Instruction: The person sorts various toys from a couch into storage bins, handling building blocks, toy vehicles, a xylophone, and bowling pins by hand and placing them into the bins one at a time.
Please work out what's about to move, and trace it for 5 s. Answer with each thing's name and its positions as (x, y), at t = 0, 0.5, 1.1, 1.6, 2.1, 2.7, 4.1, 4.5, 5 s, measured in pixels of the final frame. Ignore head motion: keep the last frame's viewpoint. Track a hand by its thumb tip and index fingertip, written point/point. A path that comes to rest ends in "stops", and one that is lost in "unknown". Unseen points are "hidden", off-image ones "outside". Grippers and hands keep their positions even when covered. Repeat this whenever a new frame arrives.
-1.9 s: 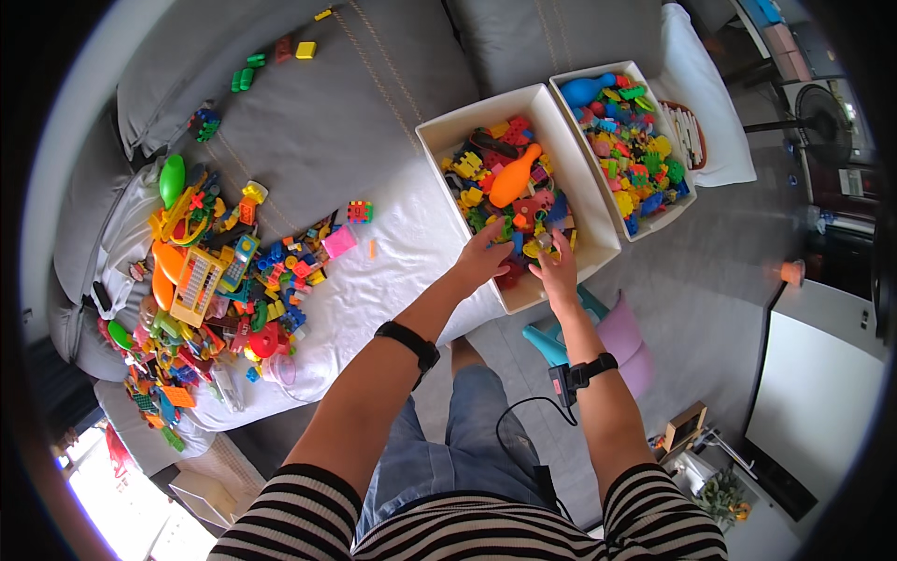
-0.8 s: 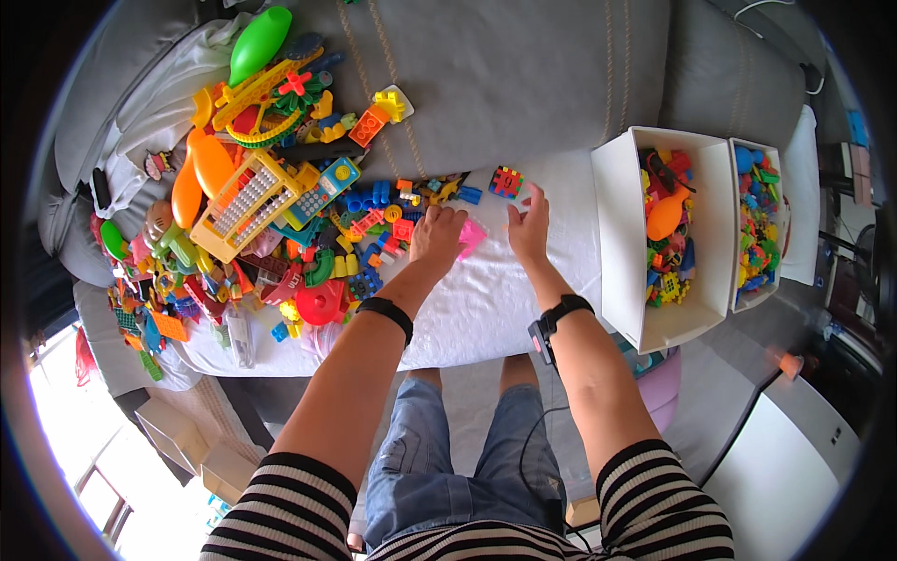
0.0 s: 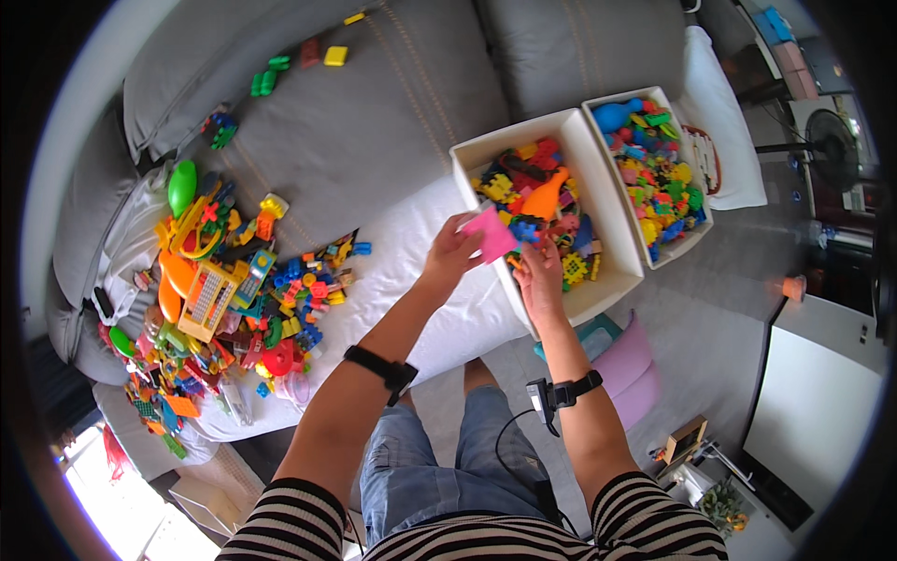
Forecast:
pink square piece: (489, 234) (550, 180) stops
blue gear toy: hidden hidden hidden (379, 276) (414, 266) (449, 263) hidden hidden hidden
small red toy piece: hidden (316, 302) (316, 302) (305, 312) (354, 302) (400, 280) hidden hidden hidden
blue building block: hidden hidden hidden hidden (394, 328) (394, 328) (413, 329) (378, 311) (388, 289)
small tan toy piece: hidden hidden hidden hidden hidden (359, 285) (359, 285) (353, 297) (390, 284)
left hand: (481, 233)/(479, 216) (418, 277)/(412, 257) (353, 314)/(339, 282) (340, 305)/(332, 287) (384, 299)/(370, 277) (402, 281)/(402, 271) (409, 341)/(413, 313) (377, 317)/(374, 286) (404, 289)/(400, 281)
right hand: (523, 244)/(533, 235) (450, 268)/(448, 251) (374, 302)/(371, 270) (381, 284)/(392, 271) (416, 284)/(421, 268) (453, 285)/(453, 270) (440, 291)/(438, 285) (388, 286)/(388, 269) (412, 270)/(415, 269)

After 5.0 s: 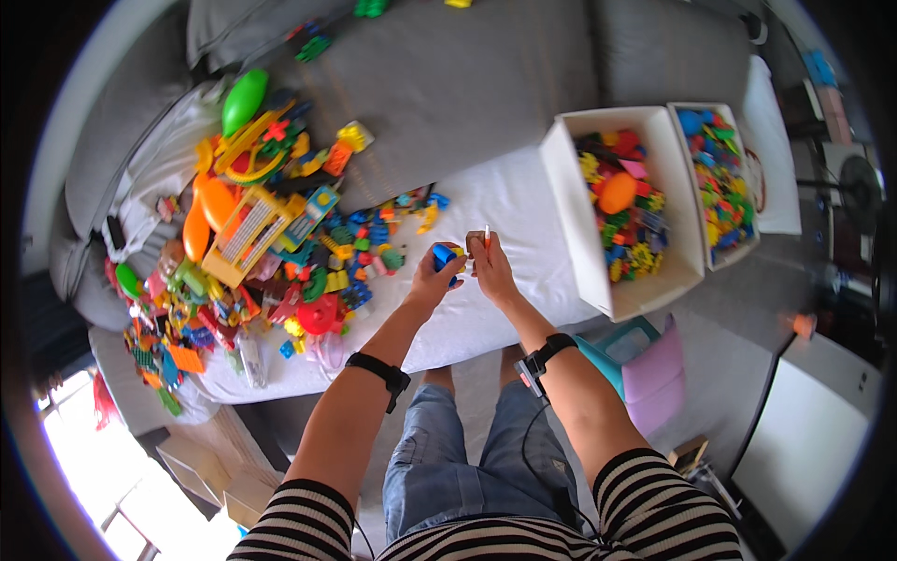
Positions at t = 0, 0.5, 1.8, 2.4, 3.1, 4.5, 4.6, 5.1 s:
blue building block: (444, 257) (598, 217) hidden hidden hidden hidden hidden hidden
handful of blue and green blocks: hidden hidden hidden (416, 252) (452, 248) hidden hidden hidden
handful of blue and yellow blocks: hidden hidden (443, 228) (453, 246) (504, 247) hidden hidden hidden
left hand: (463, 259)/(457, 251) (591, 243)/(579, 211) (424, 257)/(424, 230) (420, 262)/(417, 239) (446, 238)/(450, 226) (421, 293)/(415, 255) (432, 281)/(429, 244) (416, 274)/(416, 266)
right hand: (473, 240)/(474, 240) (598, 245)/(603, 234) (442, 252)/(444, 218) (452, 250)/(450, 232) (506, 240)/(501, 227) (451, 261)/(435, 224) (456, 260)/(441, 228) (449, 262)/(449, 240)

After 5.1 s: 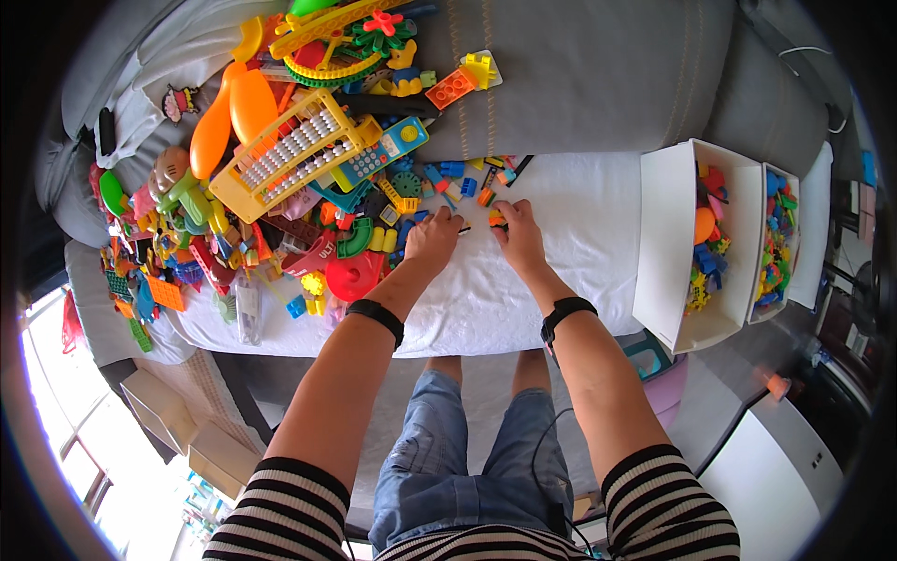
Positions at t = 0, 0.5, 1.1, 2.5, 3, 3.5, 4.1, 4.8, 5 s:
small orange and green blocks: (496, 219) (535, 223) (705, 262) hidden hidden hidden hidden hidden hidden
handful of small blue blocks: hidden hidden hidden (458, 222) (436, 213) (611, 243) hidden hidden hidden
handful of small mixed pieces: hidden hidden hidden (471, 219) (495, 214) (637, 250) hidden hidden hidden
left hand: (454, 235)/(455, 226) (467, 215)/(476, 212) (642, 228)/(636, 205) (447, 227)/(458, 202) (442, 221)/(448, 204) (625, 246)/(634, 229) (522, 261)/(522, 235) (448, 274)/(450, 223) (445, 262)/(447, 222)
right hand: (492, 230)/(500, 207) (506, 224)/(504, 219) (658, 255)/(663, 241) (472, 230)/(471, 200) (480, 225)/(480, 206) (647, 258)/(650, 235) (556, 263)/(556, 239) (479, 260)/(477, 227) (469, 254)/(463, 234)

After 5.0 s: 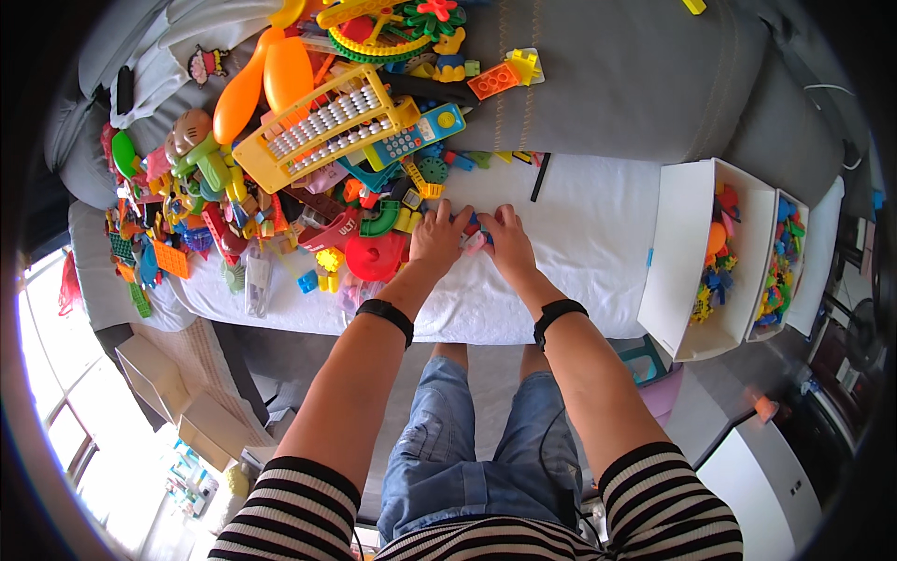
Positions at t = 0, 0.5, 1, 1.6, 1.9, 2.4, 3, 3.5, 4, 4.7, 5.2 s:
small blue and orange blocks: (469, 226) (473, 209) (493, 206) hidden hidden hidden hidden hidden hidden hidden hidden
handful of small blue blocks: (485, 236) (516, 232) (547, 242) (672, 270) hidden hidden hidden hidden hidden hidden hidden
black stick: (540, 177) (540, 177) (540, 177) (540, 177) (540, 177) (540, 177) (524, 182) (515, 185) (518, 188) (521, 191) (687, 244)
small light blue block: (649, 257) (649, 257) (649, 257) (649, 257) (649, 257) (630, 243) hidden hidden hidden hidden hidden
small blue, red and pink pieces: hidden hidden hidden (558, 214) (558, 214) (558, 214) hidden hidden hidden (490, 206) (680, 263)
left hand: (460, 248)/(467, 209) (478, 224)/(481, 200) (486, 208)/(490, 194) (648, 245)/(650, 220) (556, 252)/(568, 228) (502, 236)/(521, 215) (474, 232)/(487, 216) (476, 210)/(479, 173) (475, 217)/(475, 176) (477, 222)/(479, 190) (572, 210)/(583, 205)
right hand: (485, 242)/(481, 222) (506, 231)/(510, 225) (549, 223)/(546, 214) (689, 281)/(690, 262) (602, 256)/(602, 234) (609, 246)/(625, 237) (504, 208)/(511, 179) (495, 203)/(511, 172) (484, 199)/(489, 162) (503, 204)/(505, 189) (609, 232)/(602, 214)

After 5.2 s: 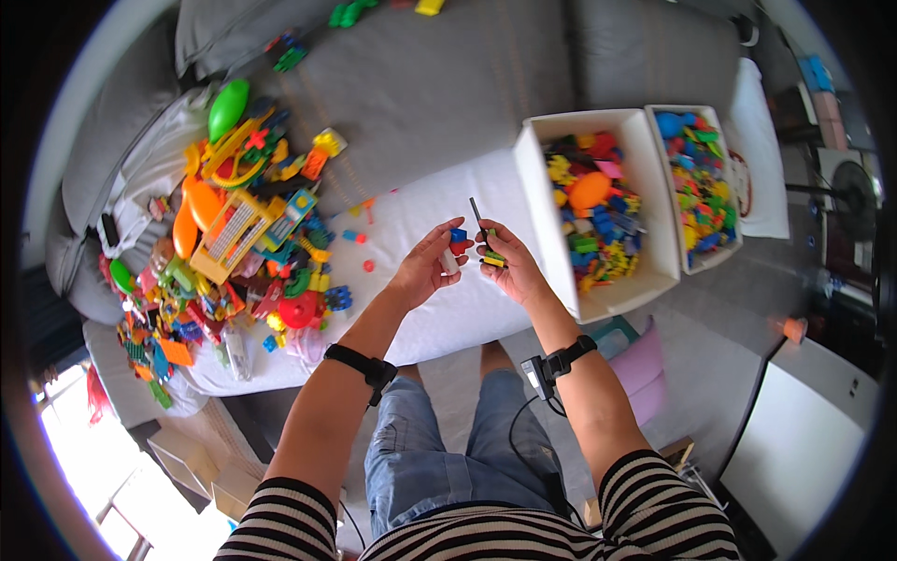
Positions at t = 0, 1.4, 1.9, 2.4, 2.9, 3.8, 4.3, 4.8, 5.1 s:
red teardrop-shaped plate: (300, 309) (310, 316) (303, 305) (443, 258) (614, 251) stops
green and blue interlocking cube: (338, 297) (349, 300) (358, 288) (495, 263) (646, 272) stops
clear pink cup: (308, 344) (308, 344) (308, 344) (308, 344) (308, 344) (317, 343) (328, 340) (409, 287) (568, 251)
small yellow block: hidden hidden hidden hidden hidden (366, 302) (383, 288) (470, 259) (602, 249)
left hand: (445, 231)/(461, 223) (353, 318)/(328, 295) (343, 301)/(333, 285) (441, 261)/(437, 231) (516, 258)/(525, 231) (358, 339)/(325, 315) (355, 328)/(338, 309) (402, 268)/(398, 251) (541, 227)/(534, 208)
right hand: (491, 236)/(482, 223) (382, 300)/(384, 272) (394, 287)/(401, 260) (494, 257)/(508, 238) (565, 260)/(572, 250) (386, 308)/(373, 283) (396, 292)/(401, 273) (469, 265)/(477, 254) (590, 252)/(594, 250)

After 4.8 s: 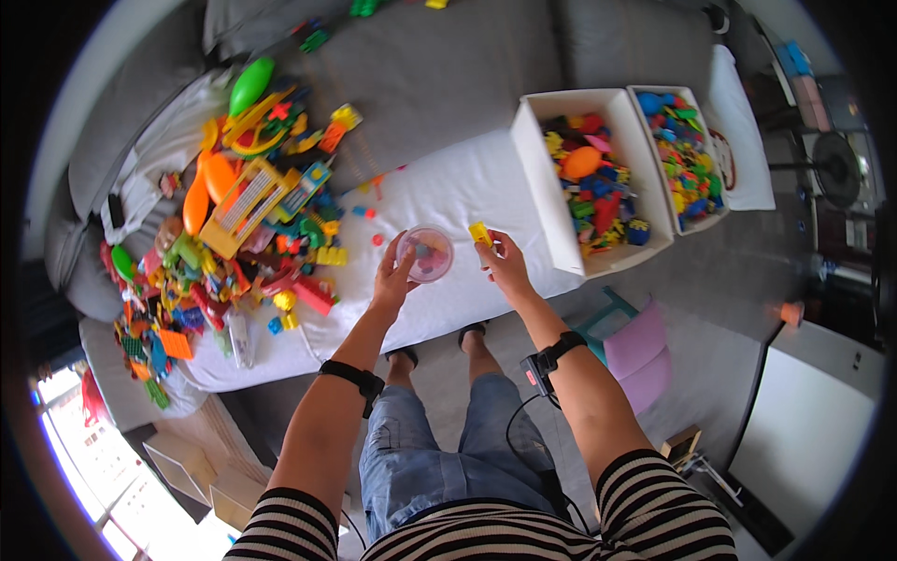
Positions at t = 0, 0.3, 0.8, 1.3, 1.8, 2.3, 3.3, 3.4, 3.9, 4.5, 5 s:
clear pink cup: (425, 254) (577, 211) (593, 209) (593, 209) (593, 209) (593, 209) (593, 209) (593, 209) (593, 209) hidden hidden
small yellow block: (479, 234) (603, 224) (626, 209) hidden hidden hidden hidden hidden hidden hidden hidden
long red block: (314, 295) (314, 295) (314, 295) (314, 295) (331, 312) (342, 305) (578, 145) (578, 145) hidden hidden hidden
long yellow block: (331, 257) (331, 257) (331, 257) (331, 257) (354, 276) (364, 274) (615, 173) (615, 173) hidden hidden hidden
translucent orange toy: hidden hidden hidden hidden hidden hidden (326, 295) (326, 295) (332, 303) (321, 315) (333, 321)
yellow oblong toy piece: hidden hidden hidden hidden hidden hidden hidden hidden hidden (376, 282) (401, 302)
left hand: (412, 247)/(406, 233) (545, 201)/(537, 187) (480, 249)/(472, 217) (368, 314)/(332, 295) (376, 319)/(353, 307) (366, 305)/(359, 296) (473, 249)/(462, 227) (447, 268)/(434, 248) (374, 307)/(339, 301) (362, 313)/(357, 309) (367, 321)/(361, 315)
right hand: (477, 244)/(483, 236) (592, 229)/(595, 229) (541, 244)/(542, 233) (398, 295)/(393, 260) (386, 282)/(396, 268) (385, 281)/(396, 266) (510, 228)/(502, 221) (482, 241)/(477, 235) (386, 292)/(385, 274) (384, 297)/(381, 276) (396, 314)/(398, 298)

